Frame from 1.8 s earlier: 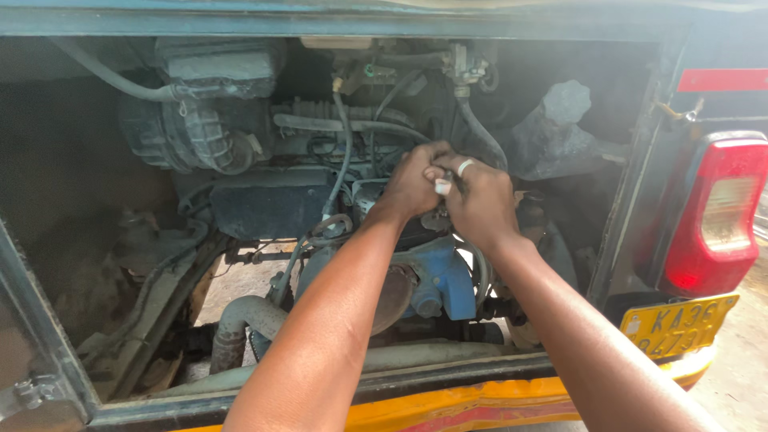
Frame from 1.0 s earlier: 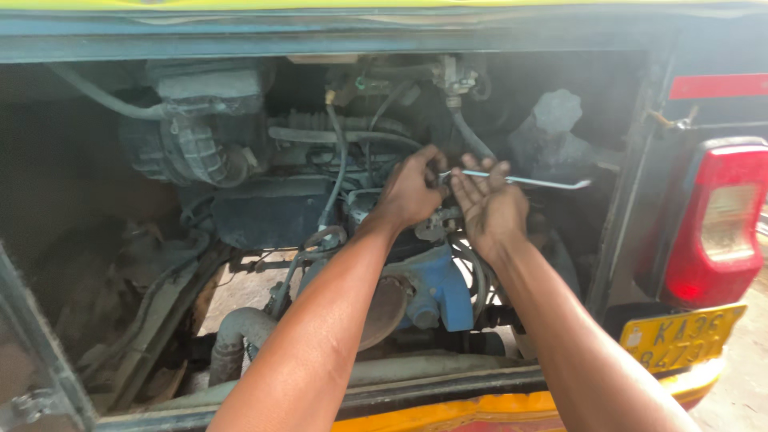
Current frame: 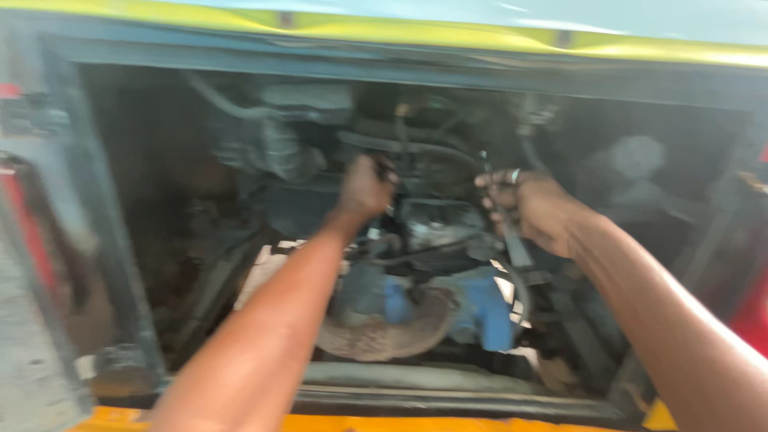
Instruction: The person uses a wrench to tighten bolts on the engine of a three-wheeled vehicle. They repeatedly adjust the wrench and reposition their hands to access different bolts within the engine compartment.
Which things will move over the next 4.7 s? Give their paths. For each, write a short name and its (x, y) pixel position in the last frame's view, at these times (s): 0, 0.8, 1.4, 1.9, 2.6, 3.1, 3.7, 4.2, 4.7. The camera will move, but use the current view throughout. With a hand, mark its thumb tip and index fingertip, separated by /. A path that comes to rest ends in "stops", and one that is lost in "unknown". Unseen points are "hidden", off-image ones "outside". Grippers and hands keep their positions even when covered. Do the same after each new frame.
silver ring wrench: (496, 198) (451, 185) (434, 191) (429, 190) (423, 189) hidden hidden (419, 203) (427, 200)
dark metal wrench: (384, 170) (397, 191) (398, 196) (400, 192) (391, 191) (388, 189) hidden hidden hidden
left hand: (391, 172)/(388, 167) (407, 202)/(400, 198) (409, 200)/(400, 195) (410, 198)/(405, 194) (407, 198)/(395, 179) (399, 202)/(406, 196) (414, 200)/(411, 183) (407, 202)/(417, 198) (413, 190)/(418, 202)
right hand: (492, 192)/(477, 188) (449, 178)/(458, 187) (430, 184)/(442, 187) (428, 188)/(441, 185) (425, 190)/(422, 185) (409, 195)/(416, 188) (405, 197)/(408, 191) (415, 207)/(435, 196) (429, 197)/(444, 202)

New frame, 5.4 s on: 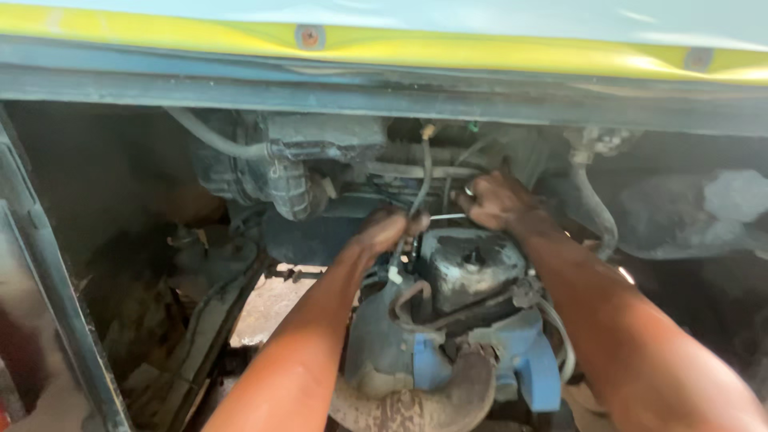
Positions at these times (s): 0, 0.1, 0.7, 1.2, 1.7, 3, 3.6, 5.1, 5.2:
silver ring wrench: (454, 216) (449, 213) (485, 233) (446, 238) (435, 237) (475, 221) (478, 220) (472, 214) (471, 215)
left hand: (426, 218)/(415, 235) (424, 228)/(414, 239) (418, 227)/(416, 232) (410, 215)/(393, 207) (408, 217)/(413, 215) (415, 235)/(414, 208) (424, 236)/(413, 215) (427, 236)/(423, 218) (427, 231)/(424, 216)
right hand: (450, 193)/(466, 198) (446, 195)/(472, 205) (446, 229)/(451, 218) (403, 230)/(412, 222) (394, 230)/(402, 218) (416, 224)/(441, 209) (417, 222)/(442, 208) (429, 213)/(438, 206) (431, 211)/(436, 203)

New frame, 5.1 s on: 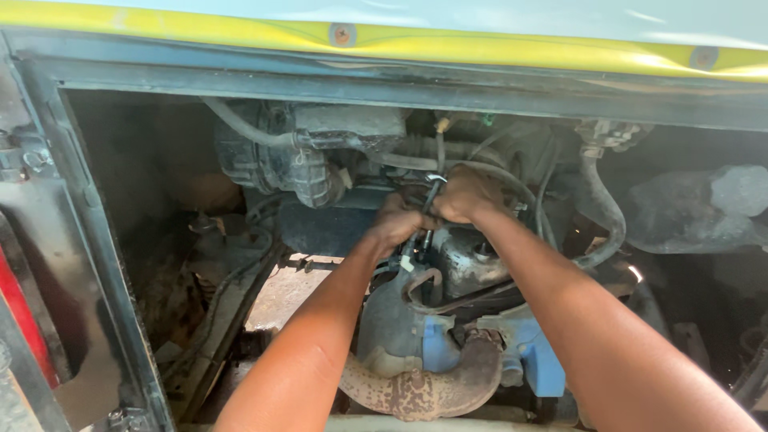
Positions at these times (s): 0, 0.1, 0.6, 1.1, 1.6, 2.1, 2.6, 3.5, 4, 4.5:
silver ring wrench: (482, 204) (481, 205) (481, 204) (480, 206) (479, 206) (481, 206) (483, 206) (480, 206) (484, 205) (515, 184)
dark metal wrench: (413, 199) (411, 200) (412, 199) (413, 200) (416, 199) (413, 196) (413, 197) (413, 195) (410, 197) (444, 197)
left hand: (438, 225)/(434, 208) (438, 221)/(435, 206) (430, 220)/(421, 190) (438, 224)/(434, 203) (434, 221)/(431, 202) (431, 220)/(428, 199) (437, 222)/(430, 202) (440, 223)/(426, 201) (437, 225)/(421, 204) (415, 242)/(415, 227)
right hand: (440, 203)/(449, 196) (442, 201)/(447, 194) (432, 211)/(450, 196) (437, 206)/(445, 194) (438, 208)/(447, 199) (436, 206)/(451, 194) (435, 210)/(450, 197) (439, 213)/(451, 200) (432, 212)/(454, 198) (522, 182)/(533, 180)

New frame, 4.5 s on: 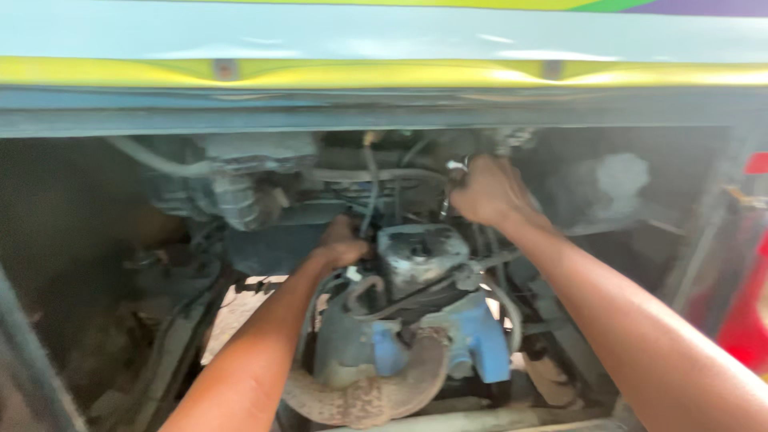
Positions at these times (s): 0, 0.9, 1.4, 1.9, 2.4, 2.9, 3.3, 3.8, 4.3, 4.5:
silver ring wrench: (451, 188) (467, 210) (450, 203) (443, 198) (434, 191) (356, 239) (374, 218) stops
dark metal wrench: (389, 207) (450, 202) hidden hidden hidden hidden hidden (461, 204) (467, 183) (468, 183)
left hand: (369, 252)/(368, 238) (458, 211)/(453, 207) (451, 195)/(436, 190) (453, 195)/(445, 191) (406, 147)/(403, 145) (384, 142)/(390, 158) (451, 194)/(444, 191) (452, 203)/(442, 204) (456, 209)/(455, 207) (451, 209)/(450, 209)
right hand: (455, 187)/(466, 184) (472, 215)/(479, 210) (455, 213)/(462, 201) (458, 218)/(467, 210) (451, 222)/(468, 211) (450, 220)/(465, 219) (456, 218)/(465, 220) stops

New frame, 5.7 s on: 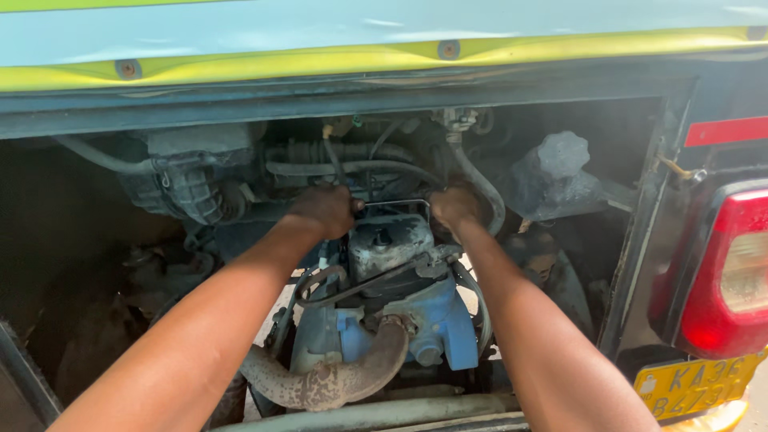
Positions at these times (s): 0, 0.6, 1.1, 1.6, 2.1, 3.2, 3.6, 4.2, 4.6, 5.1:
silver ring wrench: (384, 203) (384, 206) (411, 207) (462, 224) (468, 238) (445, 215) (445, 214) (452, 223) (456, 229) (454, 233)
dark metal wrench: (445, 172) (438, 177) hidden hidden hidden (422, 198) (402, 223) (393, 228) (416, 196) (409, 185)
left hand: (360, 209)/(342, 210) (350, 221)/(358, 213) (383, 234)/(380, 231) (477, 255)/(496, 226) (440, 203)/(433, 191) (417, 205)/(423, 196) (427, 201)/(428, 197) (415, 207)/(422, 203) (416, 213)/(411, 193) (407, 194)/(399, 181)
right hand: (432, 195)/(438, 202) (424, 199)/(440, 207) (425, 194)/(442, 205) (455, 194)/(437, 178) (433, 208)/(429, 204) (437, 213)/(425, 201) (432, 211)/(427, 211) (436, 209)/(436, 218) (435, 208)/(430, 214) (418, 205)/(416, 203)

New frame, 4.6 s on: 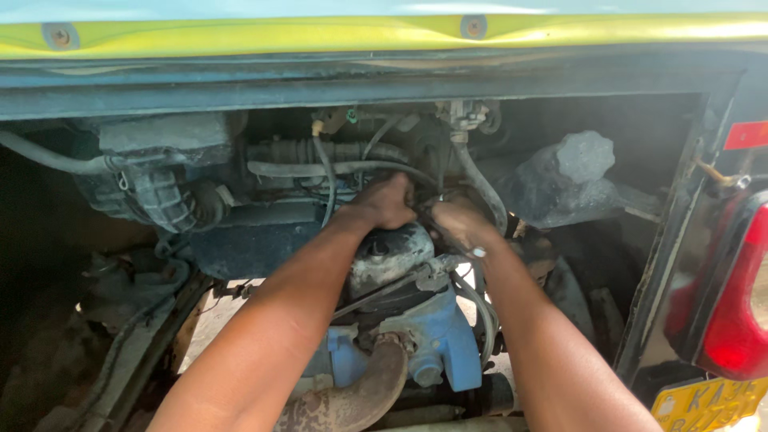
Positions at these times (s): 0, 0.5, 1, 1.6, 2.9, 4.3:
silver ring wrench: (454, 234) (454, 239) (450, 240) (364, 224) (363, 194) (381, 191)
dark metal wrench: (412, 198) (404, 186) (395, 185) hidden hidden hidden
left hand: (412, 217)/(406, 194) (403, 196)/(393, 182) (389, 196)/(388, 184) (382, 232)/(364, 232) (344, 219)/(344, 213) (357, 222)/(352, 215)
right hand: (432, 211)/(426, 218) (416, 209)/(412, 206) (416, 207)/(409, 201) (433, 205)/(439, 206) (445, 236)/(432, 225) (432, 223)/(437, 208)

